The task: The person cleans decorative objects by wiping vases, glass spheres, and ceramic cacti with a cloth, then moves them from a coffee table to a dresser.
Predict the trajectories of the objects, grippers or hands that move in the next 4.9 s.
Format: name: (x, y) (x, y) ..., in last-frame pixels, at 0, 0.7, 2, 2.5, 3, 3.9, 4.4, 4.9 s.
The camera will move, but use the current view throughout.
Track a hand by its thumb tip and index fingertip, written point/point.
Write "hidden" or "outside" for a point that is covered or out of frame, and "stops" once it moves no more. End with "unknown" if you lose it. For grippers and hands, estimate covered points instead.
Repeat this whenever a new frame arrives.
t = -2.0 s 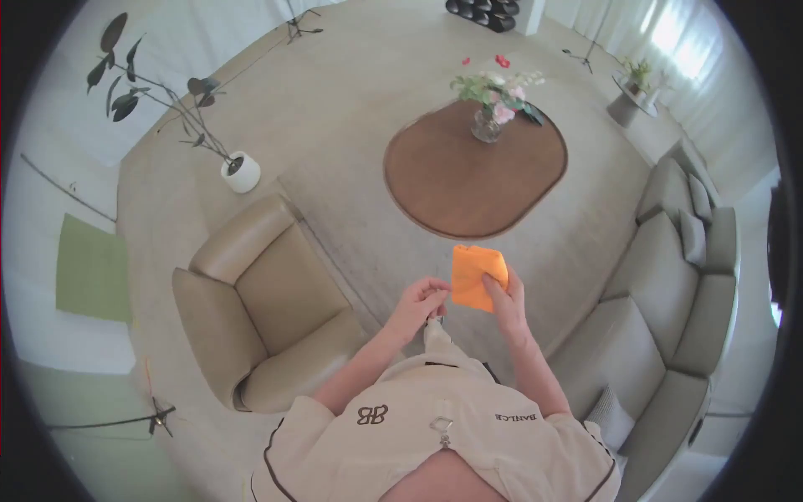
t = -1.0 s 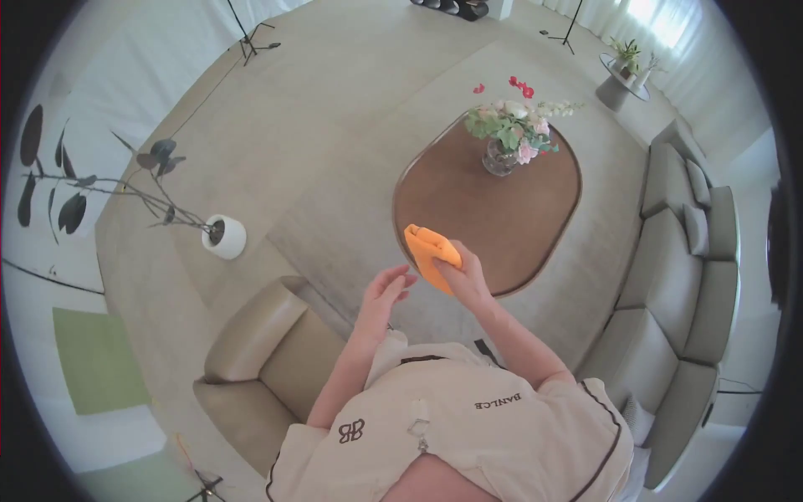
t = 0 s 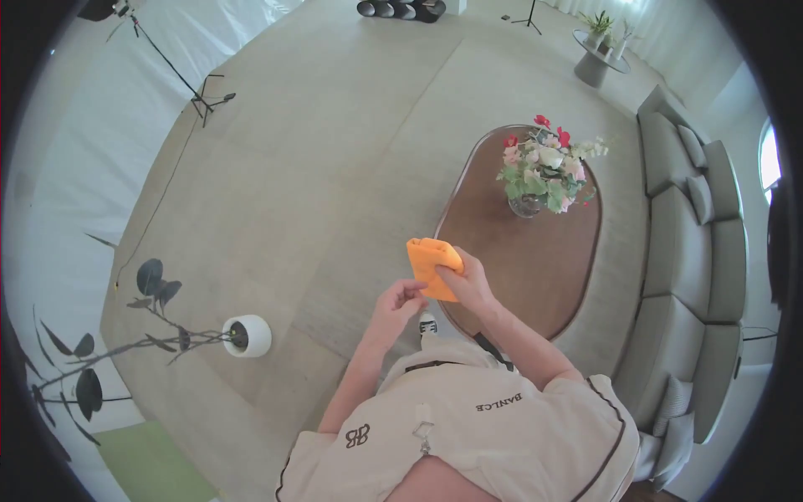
folded orange cloth: (433, 266) (393, 195) (451, 135) (463, 173) (453, 272) (454, 288) (450, 277) (451, 252)
left hand: (420, 298)/(425, 286) (372, 202)/(378, 193) (443, 135)/(447, 137) (459, 167)/(465, 170) (412, 195)/(410, 197) (353, 197)/(372, 193) (389, 177)/(394, 174) (449, 172)/(463, 169)
right hand: (443, 268)/(437, 263) (402, 195)/(403, 190) (471, 135)/(458, 139) (464, 171)/(465, 176) (449, 272)/(455, 275) (444, 284)/(458, 289) (444, 270)/(454, 279) (445, 244)/(455, 255)

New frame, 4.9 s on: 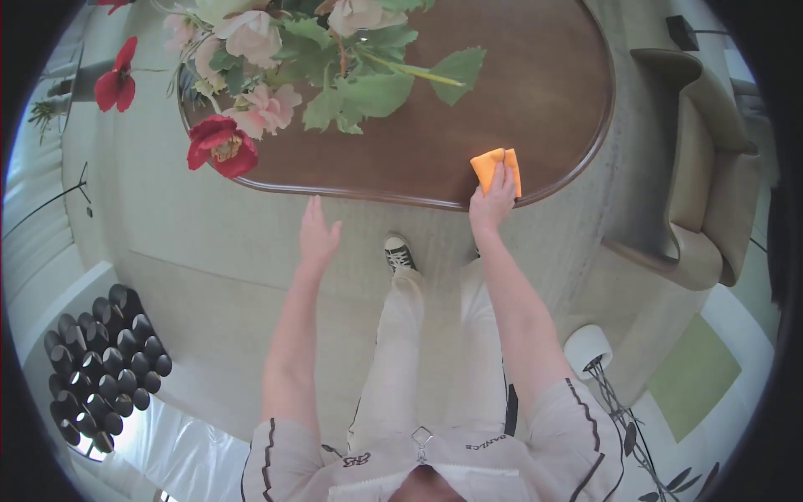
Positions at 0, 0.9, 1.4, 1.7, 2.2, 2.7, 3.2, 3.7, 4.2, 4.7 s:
folded orange cloth: (496, 171) (477, 172) (449, 173) (453, 165) (464, 146) (412, 74) (392, 22) hidden hidden hidden
glass vase with flowers: (301, 44) (301, 44) (301, 44) (301, 44) (301, 44) (307, 25) (297, 23) (302, 18) (314, 23) (334, 28)
left hand: (337, 222)/(317, 197) (337, 215)/(320, 187) (336, 217)/(323, 190) (332, 187)/(321, 169) (319, 105)/(316, 113) (280, 98)/(264, 103) (240, 158)/(236, 153) (287, 184)/(277, 171) (253, 118)/(235, 132) (309, 118)/(312, 136)
right hand: (483, 186)/(501, 163) (465, 187)/(482, 165) (441, 191)/(455, 166) (452, 177)/(453, 161) (462, 154)/(463, 152) (408, 89)/(408, 64) (380, 47)/(389, 35) (370, 47)/(393, 25) (391, 40)/(393, 22) (422, 90)/(398, 85)

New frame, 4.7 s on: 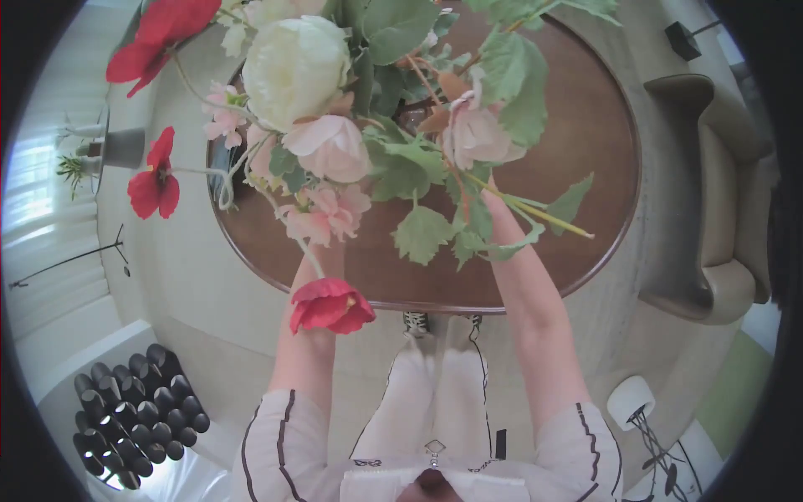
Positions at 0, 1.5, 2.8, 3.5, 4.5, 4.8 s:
folded orange cloth: hidden (492, 179) (422, 207) (340, 218) (346, 195) (348, 193)
glass vase with flowers: (376, 113) (396, 138) (438, 114) stops
left hand: (359, 208)/(363, 226) (349, 251)/(344, 255) (316, 321)/(317, 313) (287, 285)/(289, 286) (287, 280)/(284, 291) (277, 278)/(270, 289)
right hand: (471, 174)/(445, 168) (490, 199)/(488, 172) (415, 222)/(425, 203) (337, 233)/(343, 207) (342, 210)/(352, 185) (345, 210)/(352, 184)

